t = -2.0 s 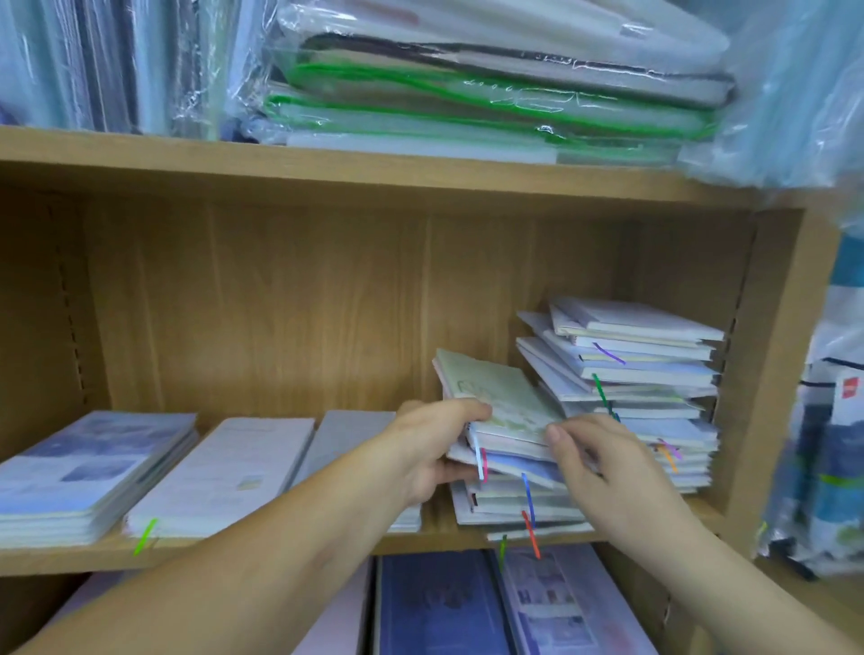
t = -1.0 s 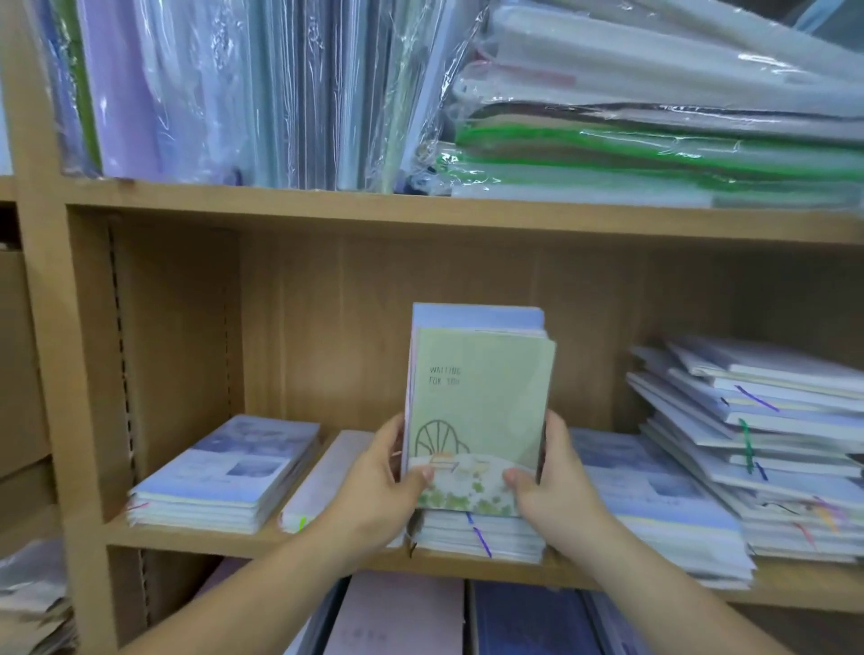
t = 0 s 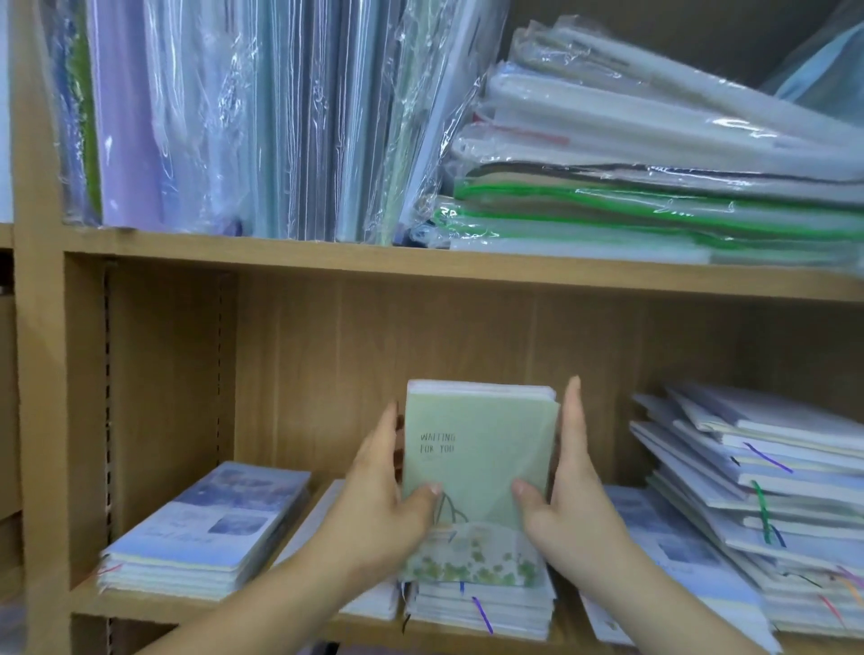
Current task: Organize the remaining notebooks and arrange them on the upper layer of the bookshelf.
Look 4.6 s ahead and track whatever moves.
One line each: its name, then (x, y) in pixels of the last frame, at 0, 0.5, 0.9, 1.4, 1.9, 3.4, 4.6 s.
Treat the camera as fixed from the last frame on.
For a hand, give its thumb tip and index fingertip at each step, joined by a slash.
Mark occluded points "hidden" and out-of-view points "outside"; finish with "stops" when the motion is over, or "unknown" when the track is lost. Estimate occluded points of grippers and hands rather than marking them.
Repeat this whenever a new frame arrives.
bunch of notebooks with green illustrated cover: (478, 483) (474, 485) (478, 483) (483, 462) (335, 496) (346, 519) (344, 518)
left hand: (433, 479)/(422, 393) (442, 438)/(431, 367) (425, 535)/(431, 486) (414, 534)/(422, 492) (276, 521)/(277, 550) (289, 586)/(254, 590) (295, 554)/(253, 559)
right hand: (514, 480)/(565, 378) (513, 447)/(516, 374) (516, 541)/(514, 489) (513, 549)/(516, 501) (386, 509)/(387, 522) (359, 599)/(384, 620) (355, 576)/(393, 593)

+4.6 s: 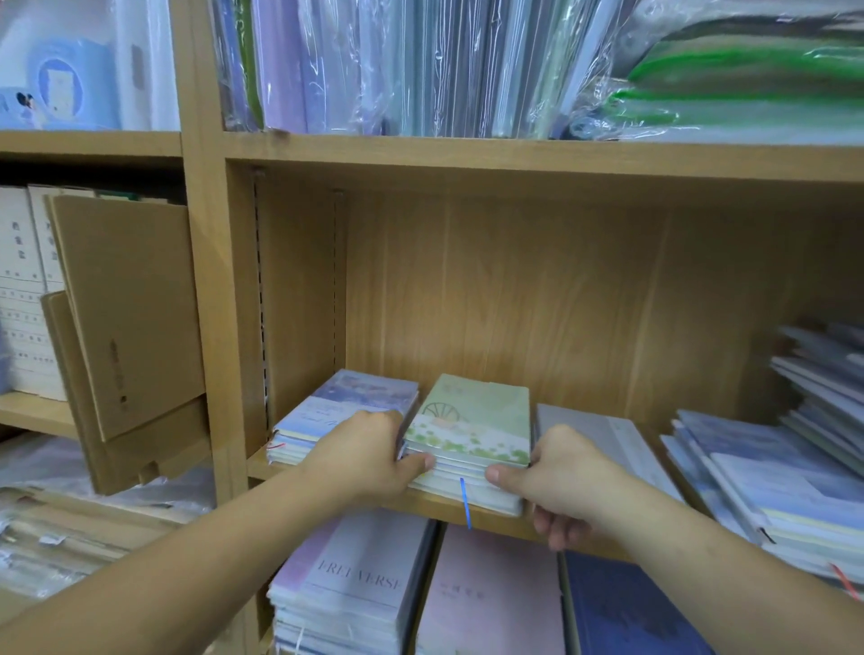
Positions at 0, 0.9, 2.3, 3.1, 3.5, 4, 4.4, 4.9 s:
bunch of notebooks with blue landscape cover: (772, 479) (772, 479) (772, 479) (772, 479) (772, 479) (770, 480) (753, 490) (630, 364)
left hand: (433, 450)/(395, 450) (303, 446)/(297, 433) (284, 450)/(264, 446) (547, 494)/(530, 491) (787, 490)/(736, 516) (823, 455)/(811, 481) (798, 479)/(759, 486) (617, 402)/(594, 387)
right hand: (492, 473)/(525, 492) (377, 446)/(405, 457) (356, 462)/(380, 478) (563, 476)/(609, 503) outside outside outside (712, 436)/(719, 357)

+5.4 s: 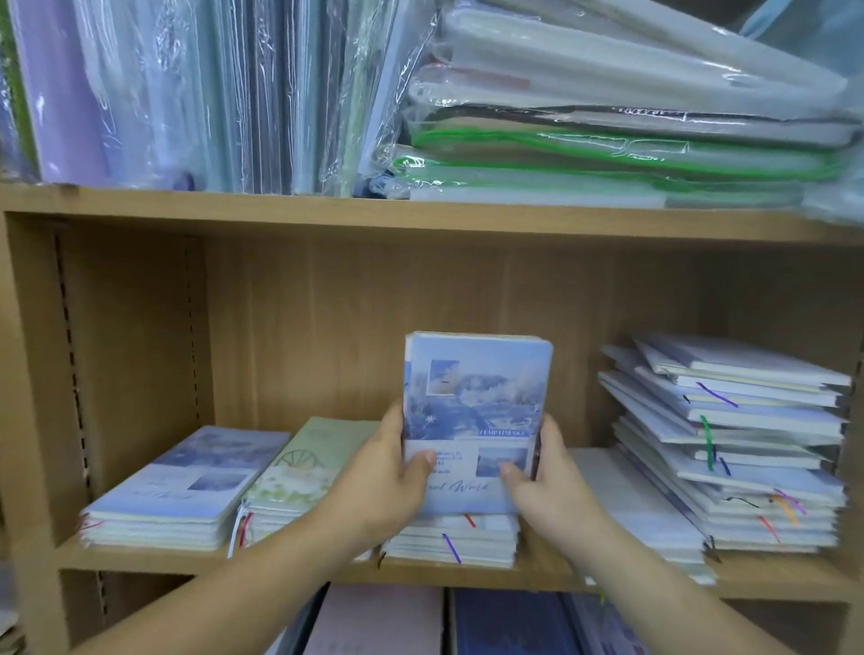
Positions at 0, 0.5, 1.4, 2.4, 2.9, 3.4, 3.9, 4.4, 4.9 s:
bunch of notebooks with blue landscape cover: (474, 424) (473, 424) (453, 459) (454, 477) stops
left hand: (430, 445)/(428, 397) (424, 467)/(413, 446) (410, 463)/(401, 497) (415, 575)/(406, 586) (426, 540)/(400, 566) (426, 520)/(379, 539) (417, 511)/(374, 526) (416, 498)/(371, 503) (409, 510)/(363, 508)
right hand: (507, 464)/(517, 407) (503, 469)/(511, 456) (512, 465)/(514, 491) (468, 517)/(518, 554) (470, 533)/(501, 556) (472, 534)/(512, 550) (475, 527)/(519, 546) (481, 505)/(527, 533) (487, 513)/(527, 538)

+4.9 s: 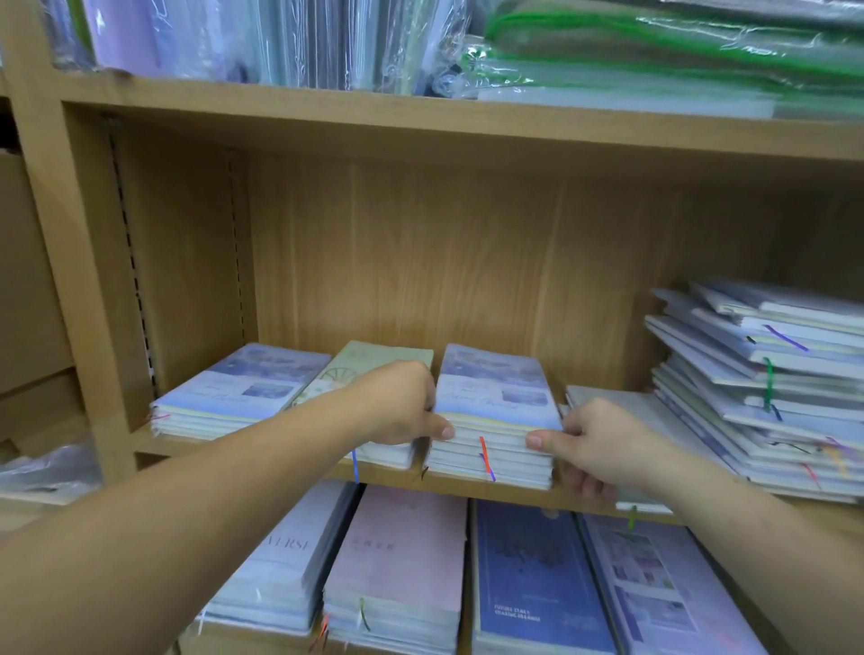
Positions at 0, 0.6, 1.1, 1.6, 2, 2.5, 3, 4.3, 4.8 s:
bunch of notebooks with white cover: (641, 425) (641, 425) (641, 425) (641, 425) (654, 444) (668, 499) (610, 368) (462, 334) (212, 359)
left hand: (451, 428)/(409, 421) (439, 456)/(410, 470) (436, 457)/(414, 477) (636, 489)/(614, 492) (646, 458)/(640, 489) (648, 508)/(626, 521) (546, 414)/(536, 403) (393, 349)/(374, 381) (115, 346)/(119, 382)
right hand: (526, 437)/(561, 464) (526, 464)/(570, 490) (527, 482)/(565, 494) (682, 457)/(699, 469) (690, 484)/(704, 514) (731, 526)/(745, 509) (656, 458)/(670, 372) (511, 378)/(493, 355) (251, 366)/(271, 383)

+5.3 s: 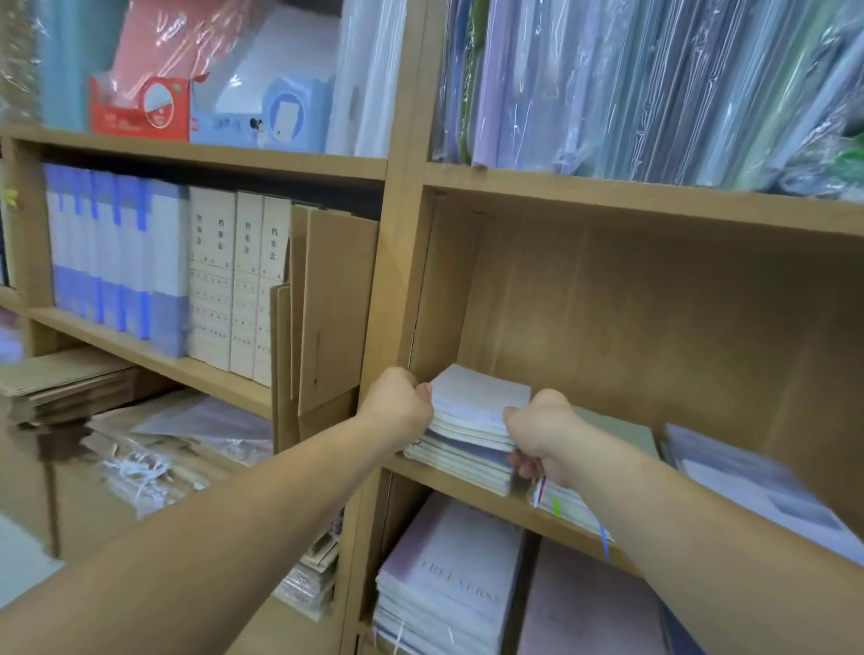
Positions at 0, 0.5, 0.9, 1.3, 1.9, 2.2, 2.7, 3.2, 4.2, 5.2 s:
left hand: (425, 383)/(418, 405) (418, 450)/(401, 448) (429, 438)/(402, 442) (430, 422)/(406, 432) (424, 428)/(407, 433) (424, 428)/(412, 437) (424, 438)/(407, 447) (421, 429)/(407, 422) outside outside
right hand: (511, 419)/(516, 421) (488, 469)/(510, 474) (492, 459)/(514, 477) (495, 441)/(519, 481) (497, 450)/(517, 486) (498, 449)/(513, 490) (495, 466)/(511, 499) (501, 457)/(517, 490) outside outside

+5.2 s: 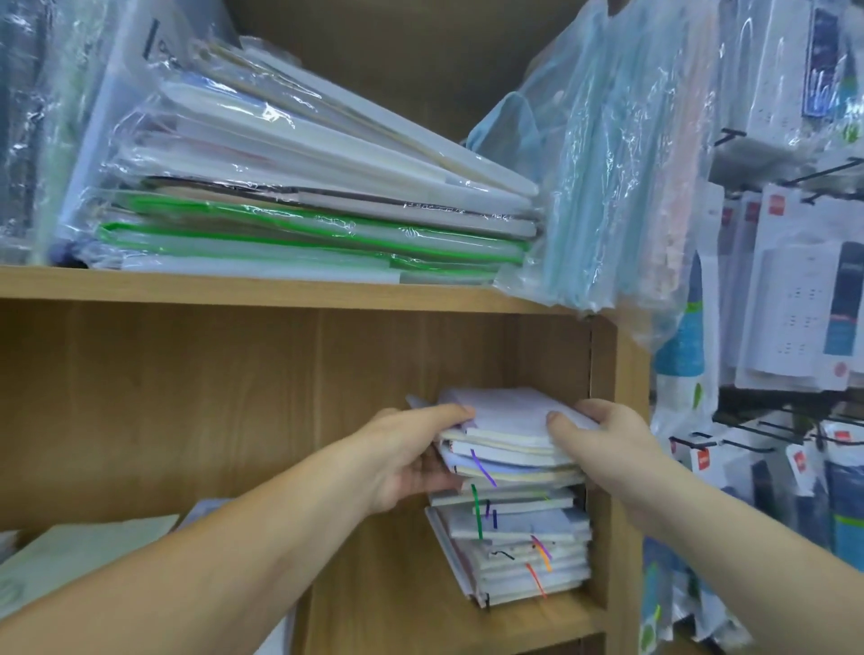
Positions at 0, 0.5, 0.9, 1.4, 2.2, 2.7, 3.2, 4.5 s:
bunch of notebooks with lavender cover: (506, 432) (405, 427) (224, 462) (223, 482) (224, 479) (234, 458) outside (365, 593)
left hand: (480, 417)/(471, 431) (358, 473)/(376, 466) (148, 523)/(124, 504) (148, 539)/(152, 455) (155, 554)/(154, 503) (177, 545)/(180, 535) outside (327, 654)/outside
right hand: (549, 408)/(578, 395) (487, 435)/(493, 417) (276, 536)/(291, 477) (270, 520)/(282, 467) (261, 530)/(275, 507) (292, 511)/(294, 479) (454, 629)/outside (408, 641)/outside

